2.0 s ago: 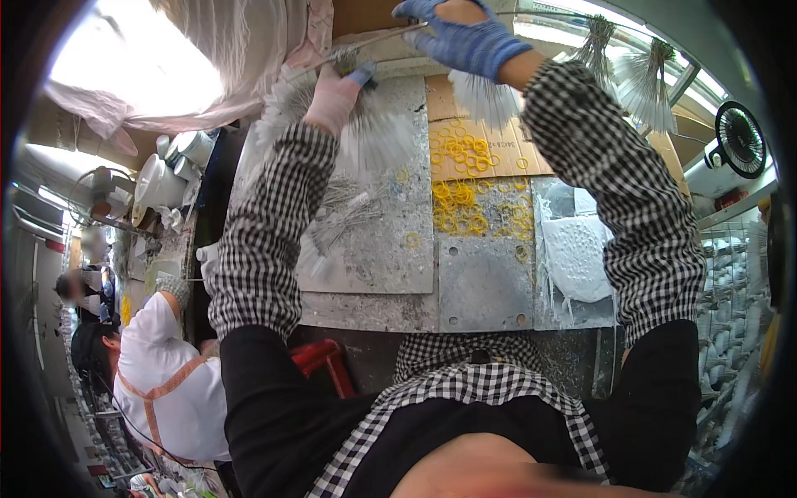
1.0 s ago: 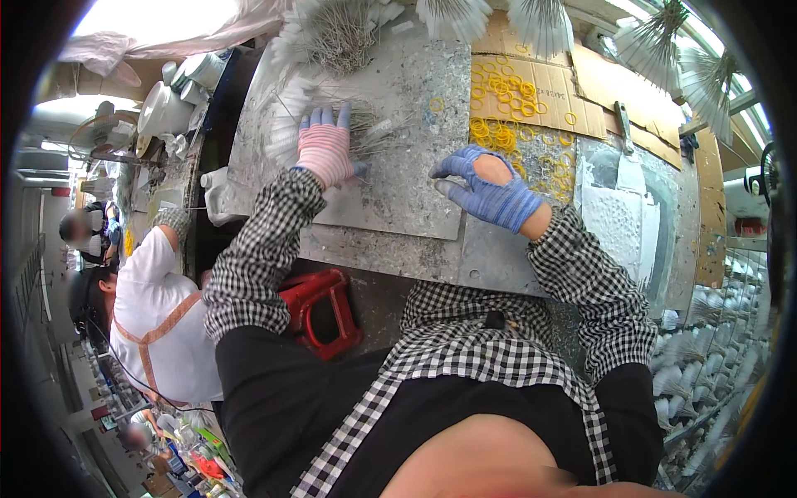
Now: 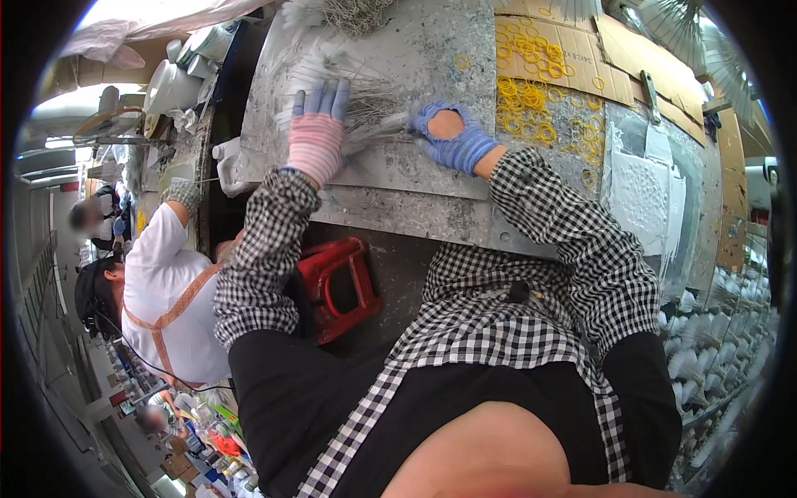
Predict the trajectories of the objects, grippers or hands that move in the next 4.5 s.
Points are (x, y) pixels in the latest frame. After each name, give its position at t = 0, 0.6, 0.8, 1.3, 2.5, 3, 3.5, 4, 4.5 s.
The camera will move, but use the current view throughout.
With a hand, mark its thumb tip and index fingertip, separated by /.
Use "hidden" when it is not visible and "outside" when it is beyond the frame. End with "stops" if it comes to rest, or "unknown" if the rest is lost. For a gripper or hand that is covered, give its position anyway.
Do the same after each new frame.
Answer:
bundle of white wire-handled brushes: (346, 127) (352, 122) (349, 142) (351, 139) (488, 260) (490, 277) (451, 288) (391, 297) (508, 232)
loose pile of white wire-handled brushes: (334, 82) (362, 86) (368, 77) (366, 74) (373, 76) stops
left hand: (354, 139)/(349, 78) (383, 161)/(390, 144) (388, 192)/(397, 169) (377, 178)/(386, 141) (499, 248)/(507, 233) (500, 267)/(503, 241) (433, 229)/(443, 208) (371, 257)/(378, 252) (542, 172)/(548, 159)
right hand: (423, 137)/(417, 124) (380, 126)/(378, 114) (383, 115)/(382, 107) (388, 121)/(382, 116) (483, 166)/(465, 148) (499, 155)/(488, 140) (502, 250)/(486, 246) (384, 194)/(384, 188) (572, 250)/(555, 174)

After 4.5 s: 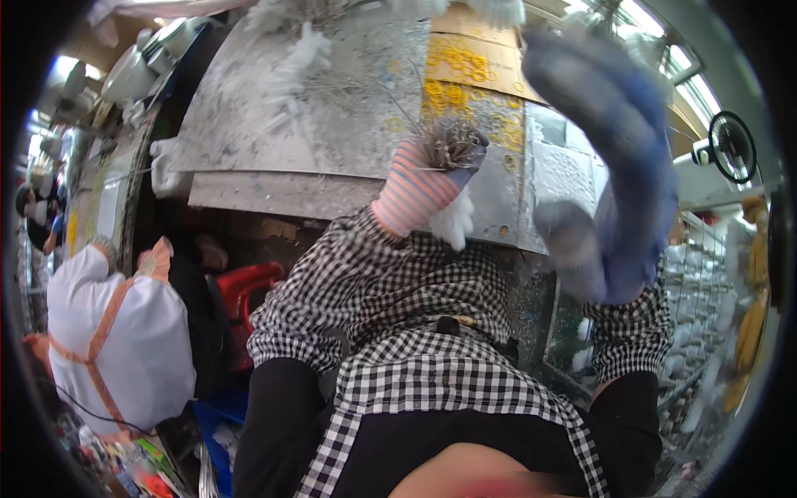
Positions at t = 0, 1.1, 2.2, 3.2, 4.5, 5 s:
bundle of white wire-handled brushes: (452, 174) (512, 213) (497, 193) (473, 173) (570, 193) (569, 196)
left hand: (478, 152)/(484, 141) (535, 178)/(543, 131) (521, 193)/(537, 185) (525, 134)/(544, 134) (635, 167)/(644, 169) (637, 167)/(648, 169)
right hand: (525, 163)/(502, 73) (439, 164)/(428, 86) (470, 184)/(472, 159) (453, 155)/(458, 143) (554, 167)/(562, 153) (562, 166)/(567, 154)

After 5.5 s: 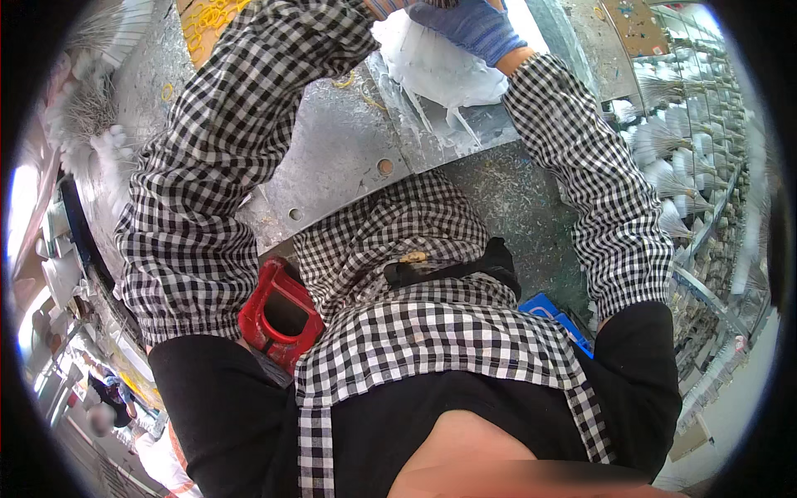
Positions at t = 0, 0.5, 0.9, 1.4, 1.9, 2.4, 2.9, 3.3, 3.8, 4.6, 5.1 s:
bundle of white wire-handled brushes: (432, 42) (448, 43) (440, 50) (445, 71) (447, 74) (456, 70) (463, 32) (183, 135) (172, 99) (231, 113) (295, 110)
left hand: outside outside outside (516, 1)/outside (517, 18)/(542, 3) (536, 12)/outside (496, 32)/outside (258, 137)/(259, 131) (197, 94)/(210, 68) (266, 53)/(280, 37) (351, 109)/(353, 70)
right hand: (415, 8)/outside (417, 7)/(427, 3) (398, 6)/outside (411, 5)/outside (420, 6)/outside (436, 3)/outside (379, 34)/outside (290, 63)/(288, 53) (255, 36)/(257, 29) (287, 17)/outside outside

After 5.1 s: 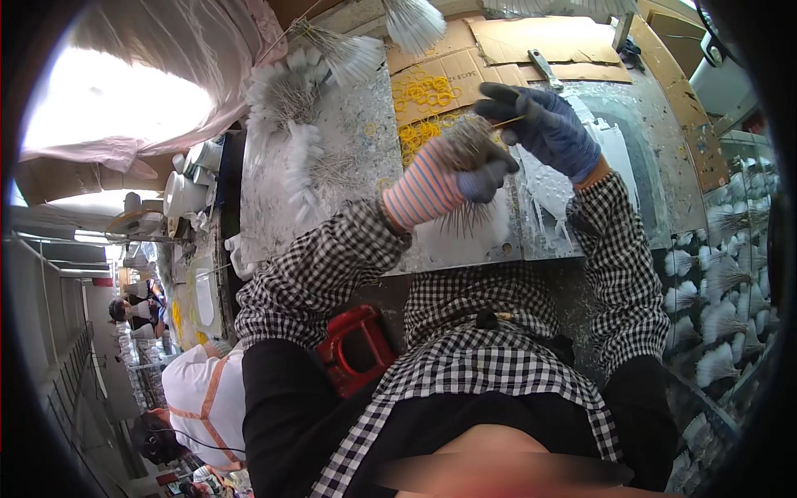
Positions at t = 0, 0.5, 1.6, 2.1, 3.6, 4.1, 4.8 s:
bundle of white wire-handled brushes: (468, 181) hidden (423, 204) (408, 200) (487, 152) (505, 154) (570, 169)
yellow rubber band: (503, 122) hidden hidden hidden hidden hidden (580, 158)
left hand: (497, 190)/(503, 170) (488, 189)/(486, 157) (432, 222)/(449, 217) (371, 209)/(403, 184) (495, 121)/(496, 109) (529, 116)/(524, 106) (567, 150)/(576, 139)
right hand: (510, 113)/(485, 100) (432, 144)/(430, 108) (554, 211)/(549, 203) (546, 214)/(540, 208) (514, 176)/(520, 154) (535, 170)/(542, 155) (546, 163)/(540, 148)

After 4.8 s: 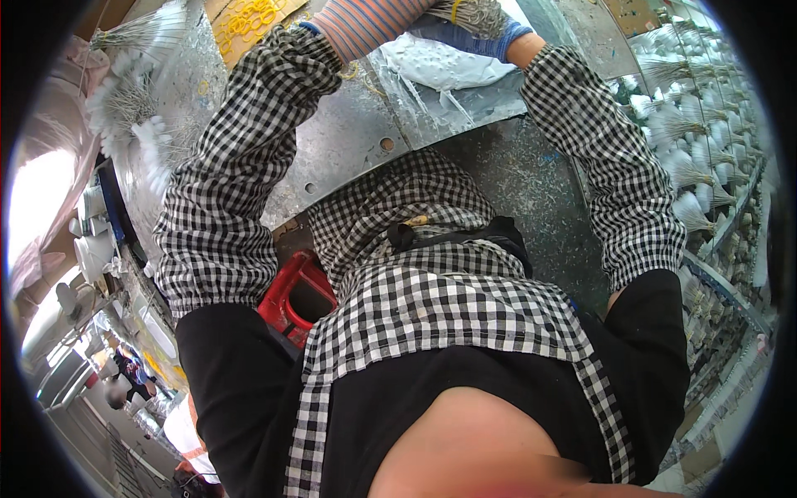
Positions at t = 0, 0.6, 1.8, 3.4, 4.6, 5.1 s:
bundle of white wire-handled brushes: (446, 27) (440, 37) (234, 61) (284, 119) (454, 36) (450, 40)
yellow rubber band: (456, 11) (442, 18) (158, 79) (212, 125) (472, 25) (466, 26)
left hand: (432, 5)/outside (423, 15)/outside (224, 57)/(218, 39) (222, 108)/(274, 67) (436, 21)/(453, 3) (439, 28)/(452, 8)
right hand: (412, 30)/(402, 17) (418, 42)/(414, 33) (454, 23)/(458, 2) (462, 84)/(453, 72) (433, 43)/(429, 33) (426, 50)/(432, 36)

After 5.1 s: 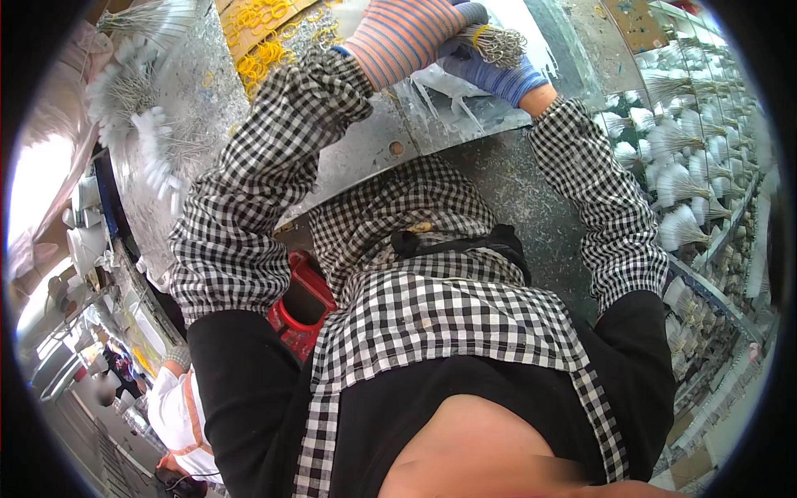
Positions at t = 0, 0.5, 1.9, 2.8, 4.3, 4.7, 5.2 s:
bundle of white wire-handled brushes: (461, 50) (268, 71) (275, 106) (258, 102) (448, 55) (441, 58) (456, 58)
yellow rubber band: (477, 36) hidden (200, 77) (186, 68) hidden hidden hidden
left hand: (452, 38)/(467, 19) (227, 108)/(237, 83) (258, 110)/(240, 77) (231, 112)/(231, 78) (452, 29)/(472, 3) (450, 35)/(471, 8) (451, 38)/(471, 15)
right hand: (435, 58)/(442, 45) (492, 44)/(497, 40) (344, 74)/(335, 66) (329, 90)/(326, 76) (426, 35)/(423, 24) (425, 41)/(422, 29) (432, 48)/(426, 32)

